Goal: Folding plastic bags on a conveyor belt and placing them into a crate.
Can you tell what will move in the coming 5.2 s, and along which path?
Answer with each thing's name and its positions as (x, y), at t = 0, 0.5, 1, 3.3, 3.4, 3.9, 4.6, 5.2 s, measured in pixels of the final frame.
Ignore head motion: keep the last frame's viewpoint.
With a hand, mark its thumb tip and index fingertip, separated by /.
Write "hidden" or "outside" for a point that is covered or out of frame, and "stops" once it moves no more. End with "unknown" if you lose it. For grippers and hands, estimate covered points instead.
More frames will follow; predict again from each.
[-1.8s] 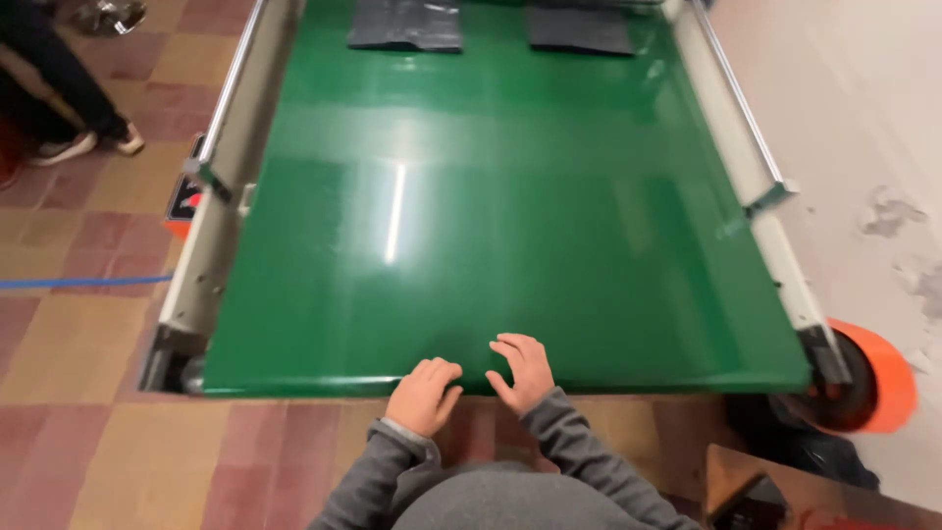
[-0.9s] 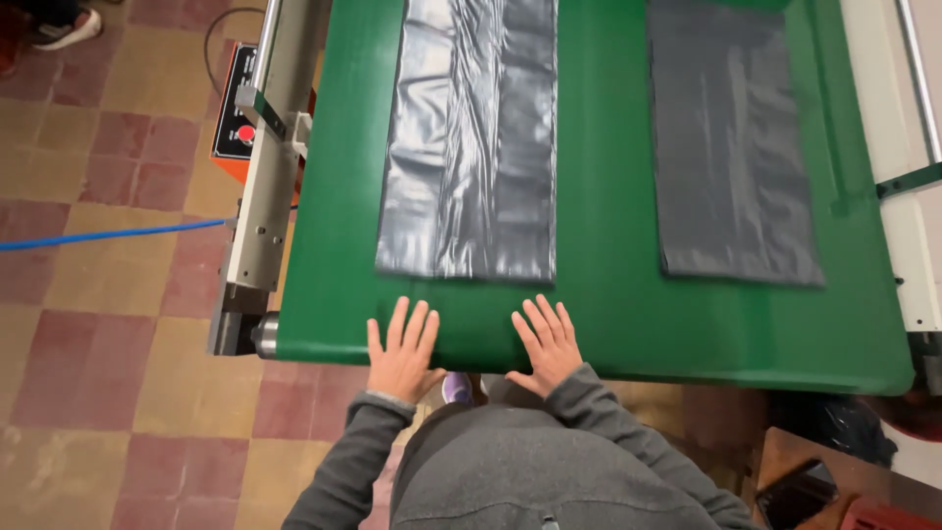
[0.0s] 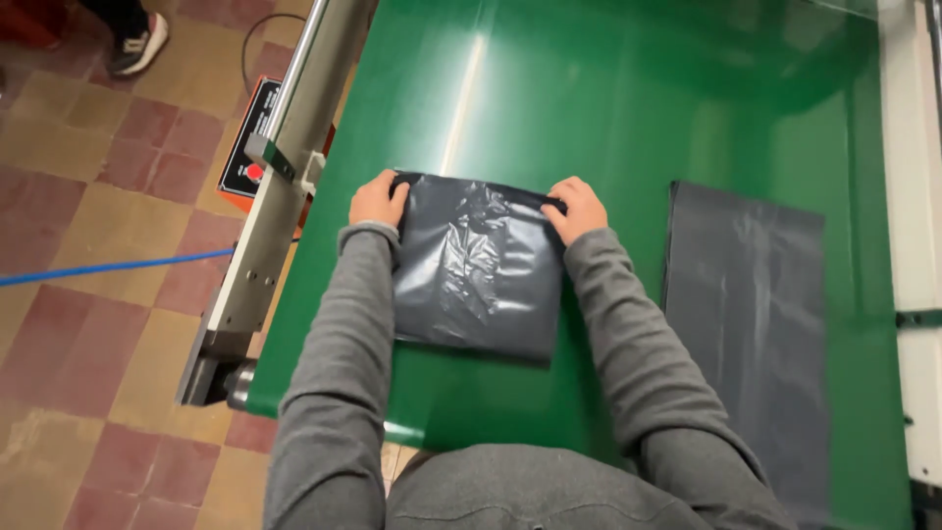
glossy black plastic bag: (477, 268) (470, 266) (460, 309) (507, 352) stops
dark gray plastic bag: (746, 346) (746, 346) (746, 346) (798, 395) (834, 379) (802, 306) (858, 353) (907, 427)
left hand: (406, 184)/(398, 180) (454, 231)/(464, 232) (368, 274)/(378, 260) (716, 448)/(720, 431) (709, 375)/(697, 362) (659, 226)/(640, 217) (603, 256)/(651, 278) (642, 380)/(643, 373)
right hand: (542, 210)/(551, 199) (529, 221)/(534, 207) (521, 355)/(517, 345) (800, 452)/(803, 431) (810, 415)/(812, 392) (783, 261)/(810, 242) (786, 386)/(787, 379) (724, 419)/(729, 387)

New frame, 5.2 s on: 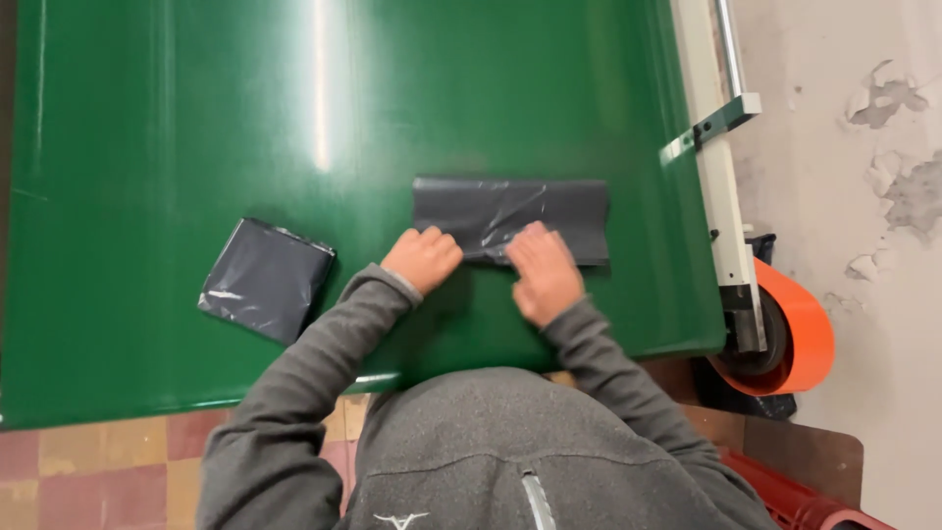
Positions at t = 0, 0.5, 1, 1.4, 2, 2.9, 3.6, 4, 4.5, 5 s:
glossy black plastic bag: (268, 281) (268, 281) (268, 281) (268, 281) (273, 264) outside hidden hidden hidden hidden
dark gray plastic bag: (511, 222) (550, 252) (577, 237) (488, 247) (320, 279) outside outside hidden hidden hidden
left hand: (450, 270)/(451, 263) (523, 209)/(521, 232) (550, 218)/(536, 202) (430, 278)/(420, 255) (288, 254)/(258, 238) (603, 523)/(629, 504) (573, 490)/(587, 473) (547, 486)/(548, 470) (449, 437)/(442, 422) (312, 398)/(282, 358)
right hand: (523, 283)/(513, 249) (572, 280)/(567, 269) (601, 256)/(602, 253) (509, 257)/(524, 226) (325, 286)/(354, 247) outside outside (783, 488)/(808, 472) unknown

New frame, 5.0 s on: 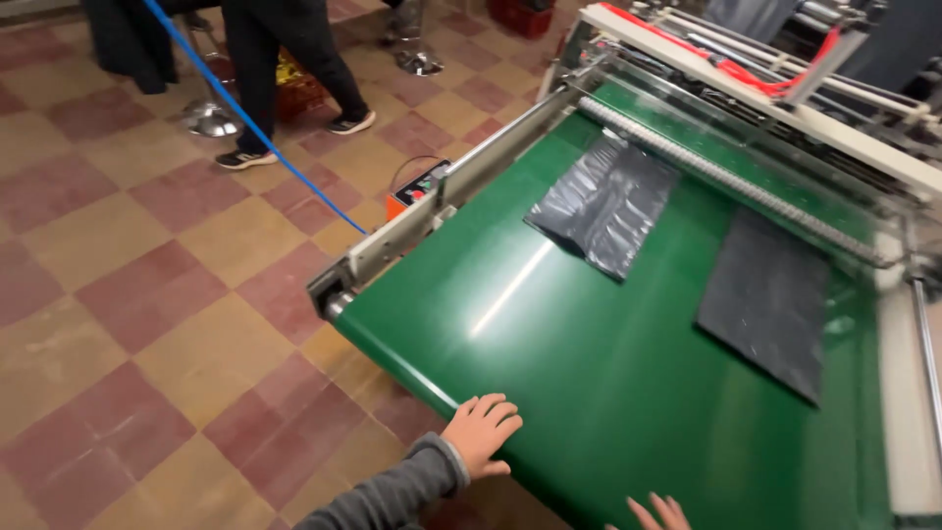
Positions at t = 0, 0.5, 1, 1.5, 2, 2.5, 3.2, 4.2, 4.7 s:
glossy black plastic bag: (606, 200) (606, 200) (521, 299) (544, 307) (544, 292) (523, 310) (518, 329) (586, 377) (584, 389)
dark gray plastic bag: (767, 299) (767, 299) (767, 299) (767, 299) (767, 299) (767, 299) (767, 299) (767, 299) (898, 492)
left hand: (505, 467)/(518, 420) (444, 414)/(470, 357) (420, 395)/(421, 388) (516, 249)/(514, 246) (543, 284)/(541, 271) (447, 264)/(481, 295) (438, 359)/(437, 355) (583, 465)/(613, 440) outside

